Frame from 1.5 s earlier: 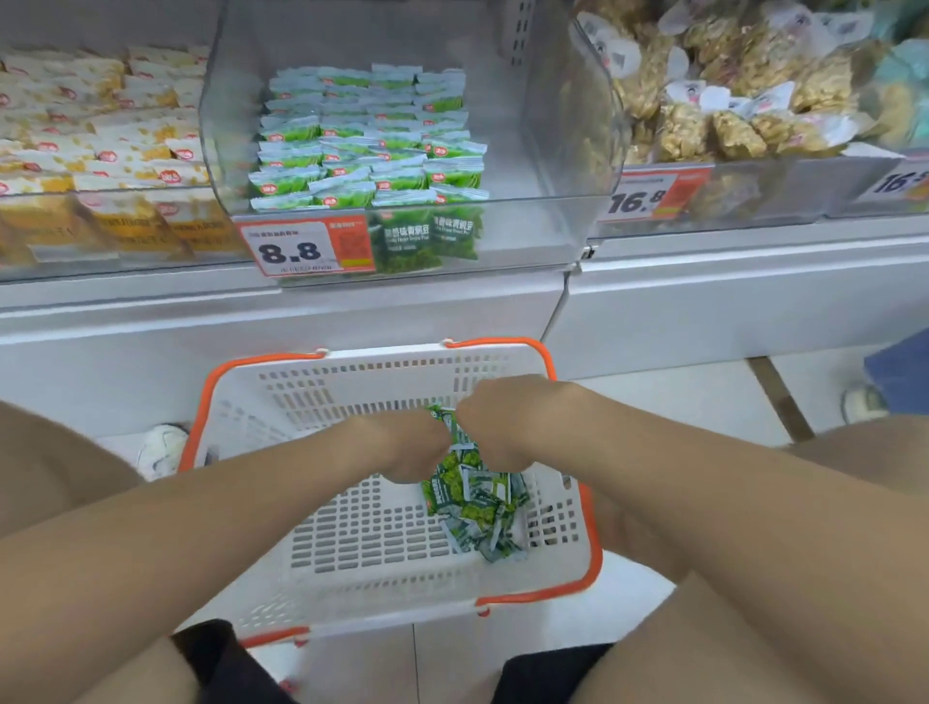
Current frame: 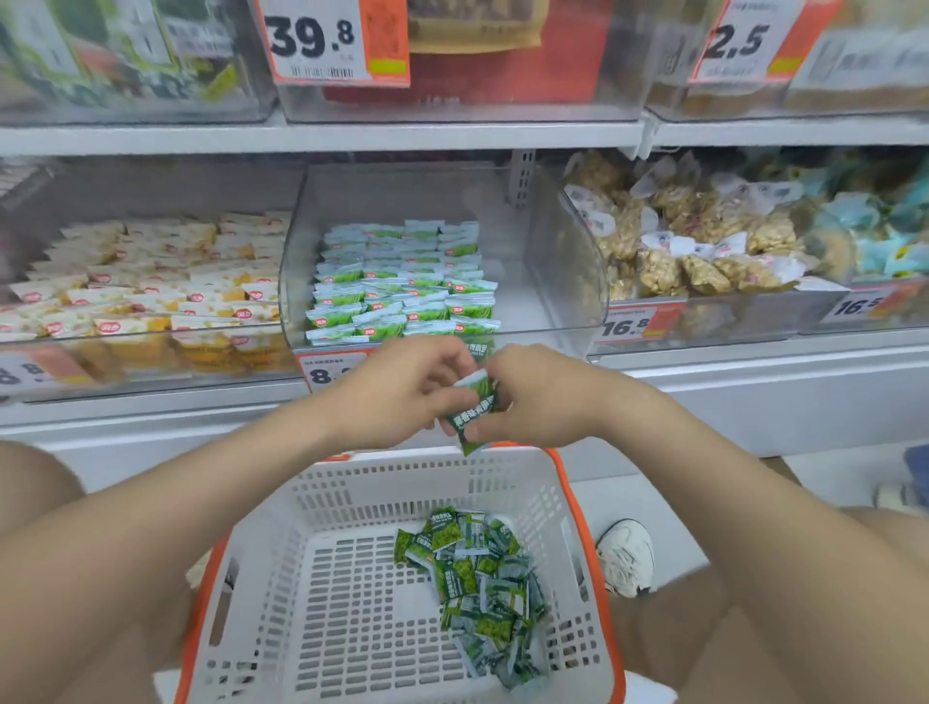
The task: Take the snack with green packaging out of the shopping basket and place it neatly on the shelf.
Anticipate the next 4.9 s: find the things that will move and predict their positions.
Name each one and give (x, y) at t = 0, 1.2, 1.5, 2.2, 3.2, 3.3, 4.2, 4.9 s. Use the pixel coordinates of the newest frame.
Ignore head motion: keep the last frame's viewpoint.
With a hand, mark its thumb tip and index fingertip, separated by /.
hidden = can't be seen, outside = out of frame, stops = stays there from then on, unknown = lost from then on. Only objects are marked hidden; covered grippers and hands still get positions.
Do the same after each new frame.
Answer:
green pea snack packet: (470, 409) (480, 354) (473, 356) stops
left hand: (477, 396)/(469, 391) (435, 360)/(428, 329) (413, 351)/(419, 331) (434, 301)/(430, 275) (473, 398)/(462, 401) (481, 463)/(470, 471) (494, 599)/(487, 581) (494, 463)/(493, 474)
right hand: (465, 432)/(497, 409) (484, 343)/(490, 342) (468, 353)/(488, 338) (435, 311)/(471, 300) (513, 457)/(535, 475) (533, 525)/(549, 538) (501, 526)/(496, 521) (465, 512)/(495, 486)

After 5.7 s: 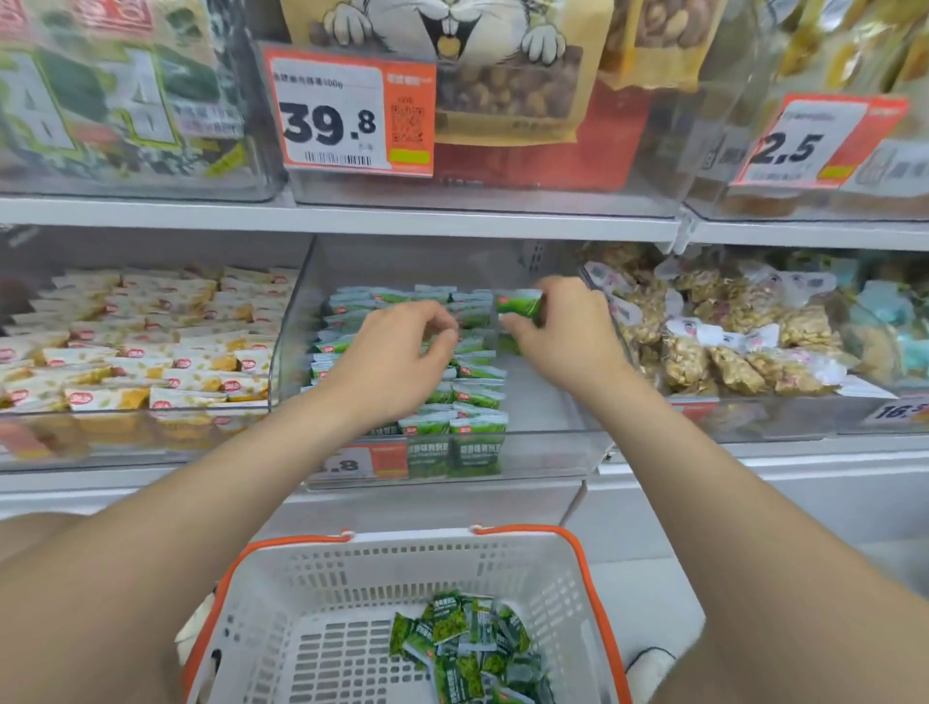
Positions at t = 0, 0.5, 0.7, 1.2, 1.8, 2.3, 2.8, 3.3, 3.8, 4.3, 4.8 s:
green pea snack packet: hidden hidden hidden hidden hidden hidden hidden (412, 570) (451, 380) (510, 327) (505, 307)
left hand: (452, 327)/(456, 328) (462, 369)/(449, 329) (462, 369)/(450, 329) (460, 362)/(446, 334) (473, 566)/(451, 563) (401, 672)/(398, 686) (409, 641)/(394, 649) (399, 633)/(395, 577) (446, 404)/(420, 383) (455, 381)/(443, 355) (450, 393)/(448, 355)
right hand: (502, 318)/(533, 326) (532, 325)/(531, 305) (533, 310)/(526, 290) (514, 331)/(505, 302) (516, 542)/(518, 561) outside outside (406, 582)/(402, 568) (451, 390)/(463, 367) (536, 331)/(539, 301) (512, 329)/(539, 271)

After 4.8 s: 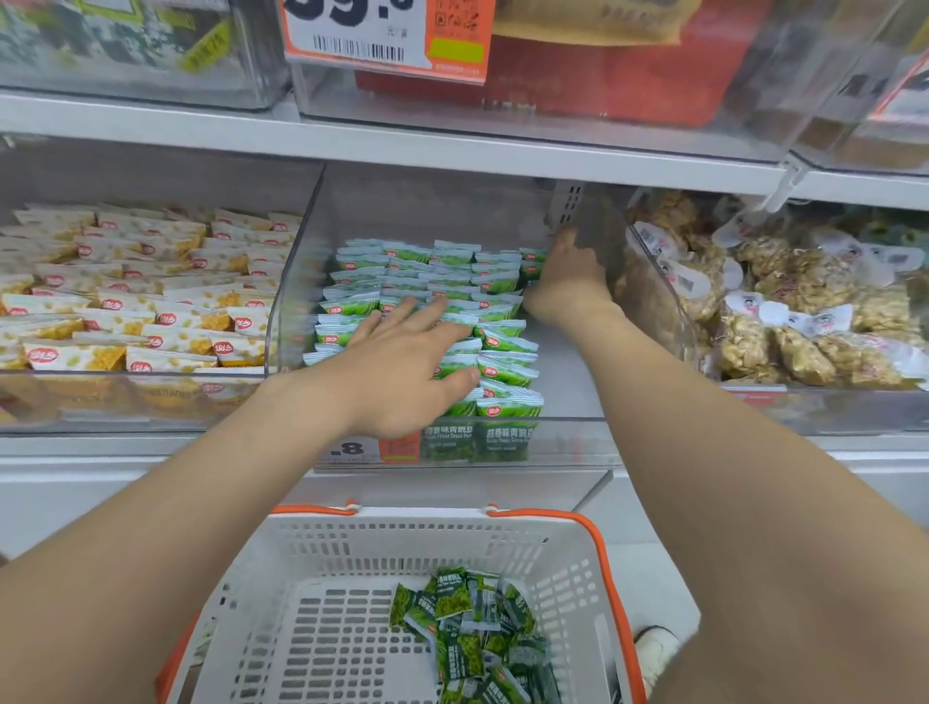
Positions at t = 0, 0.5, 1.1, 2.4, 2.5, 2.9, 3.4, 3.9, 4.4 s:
left hand: (478, 367)/(473, 322) (463, 337)/(442, 312) (328, 330)/(339, 325) (420, 329)/(426, 334) (455, 372)/(443, 365) (470, 411)/(444, 347) (484, 504)/(447, 517) (434, 626)/(416, 633) (417, 638)/(408, 649)
right hand: (542, 296)/(577, 232) (533, 264)/(552, 264) (437, 282)/(475, 275) (541, 297)/(543, 294) (517, 324)/(520, 325) (485, 398)/(488, 371) (540, 515)/(571, 527) (532, 657)/(527, 661) outside/(486, 688)

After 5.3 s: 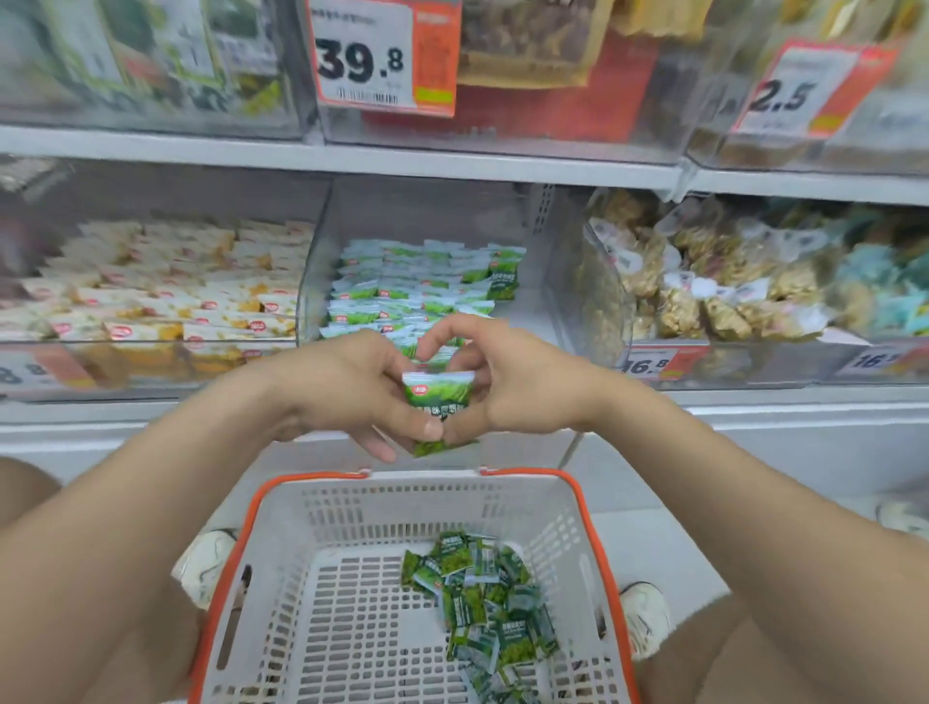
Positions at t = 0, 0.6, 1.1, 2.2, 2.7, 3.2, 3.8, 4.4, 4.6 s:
green pea snack packet: (437, 409) (496, 276) (507, 292) (505, 281) stops
green pea snack packet: hidden hidden hidden hidden hidden hidden (450, 507) (462, 346) (481, 287)
left hand: (440, 435)/(430, 419) (462, 293)/(449, 295) (458, 320)/(444, 285) (468, 419)/(469, 430) (431, 548)/(430, 560) (453, 560)/(468, 562) (459, 513)/(456, 512) (481, 310)/(476, 324) (461, 264)/(466, 295)
right hand: (442, 439)/(428, 370) (496, 278)/(530, 297) (525, 292)/(538, 264) (529, 390)/(545, 405) (517, 564)/(509, 562) (506, 598)/(502, 587) (503, 517)/(479, 496) (471, 392)/(472, 326) (477, 299)/(489, 307)

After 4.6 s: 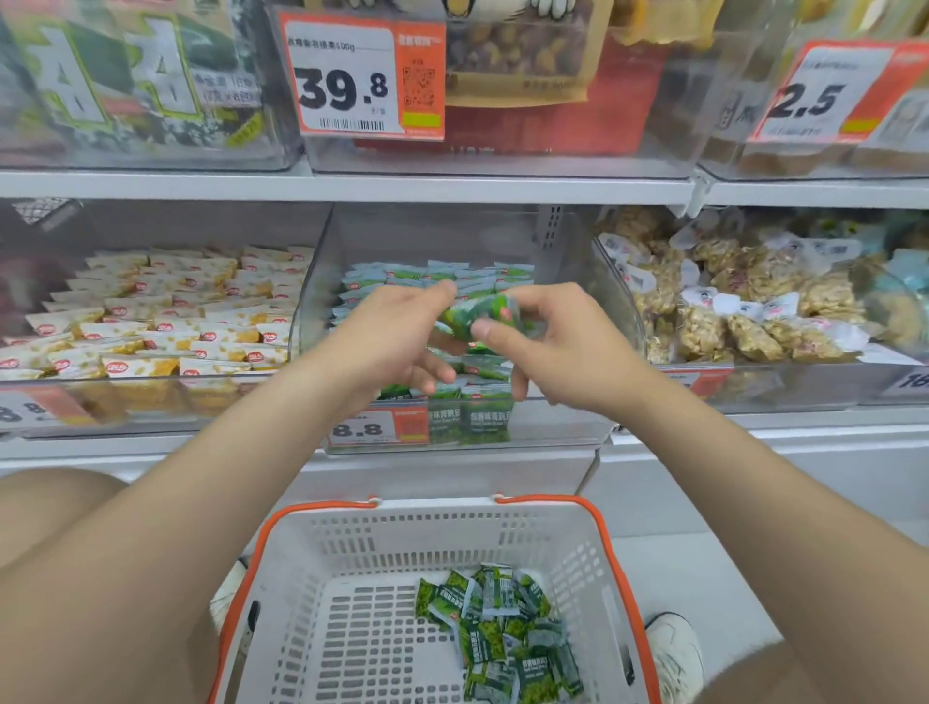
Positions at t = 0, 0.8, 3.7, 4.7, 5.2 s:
green pea snack packet: (480, 315) (528, 300) (527, 343) hidden hidden
green pea snack packet: hidden hidden (481, 540) (545, 312) (516, 328)
left hand: (458, 291)/(466, 323) (479, 326)/(465, 334) (488, 557)/(497, 528) (471, 357)/(462, 331) (483, 359)/(477, 324)
right hand: (476, 330)/(490, 336) (534, 290)/(562, 296) (536, 535)/(527, 536) (542, 319)/(558, 300) (517, 322)/(538, 319)

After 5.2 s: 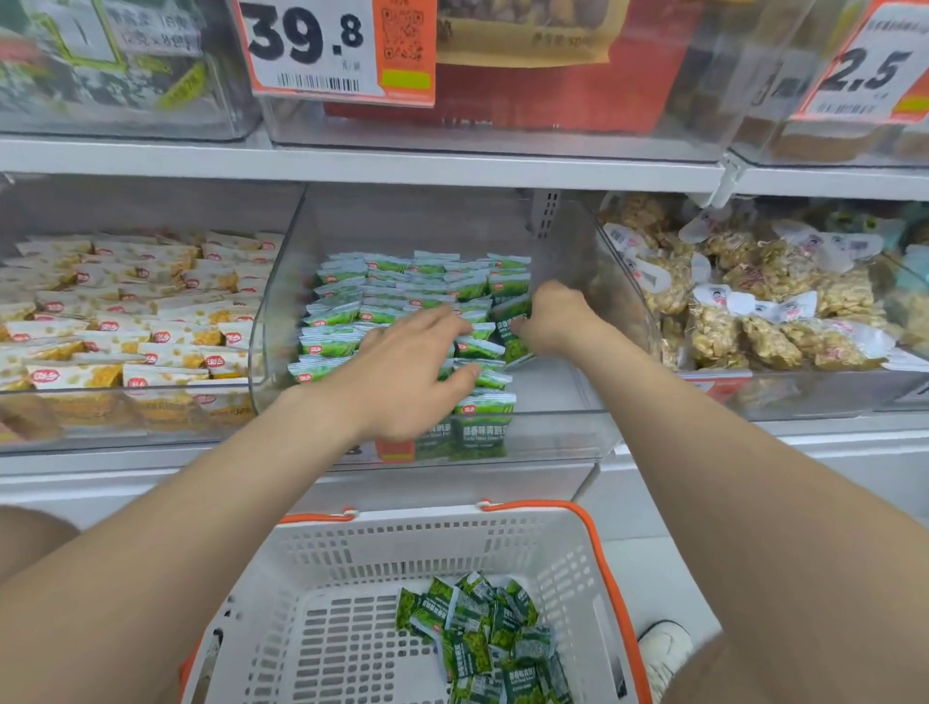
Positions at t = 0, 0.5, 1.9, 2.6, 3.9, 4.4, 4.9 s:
green pea snack packet: hidden hidden hidden hidden (492, 387) (515, 318) (527, 332)
left hand: (477, 365)/(469, 323) (467, 362)/(465, 336) (455, 583)/(440, 596) (442, 637)/(471, 598) (488, 370)/(481, 378) (492, 279)/(496, 324) (479, 345)/(473, 325)
right hand: (513, 321)/(536, 317) (525, 307)/(542, 283) (546, 610)/(560, 613) (543, 613)/(532, 603) (524, 419)/(490, 354) (508, 329)/(526, 350) (521, 332)/(555, 330)

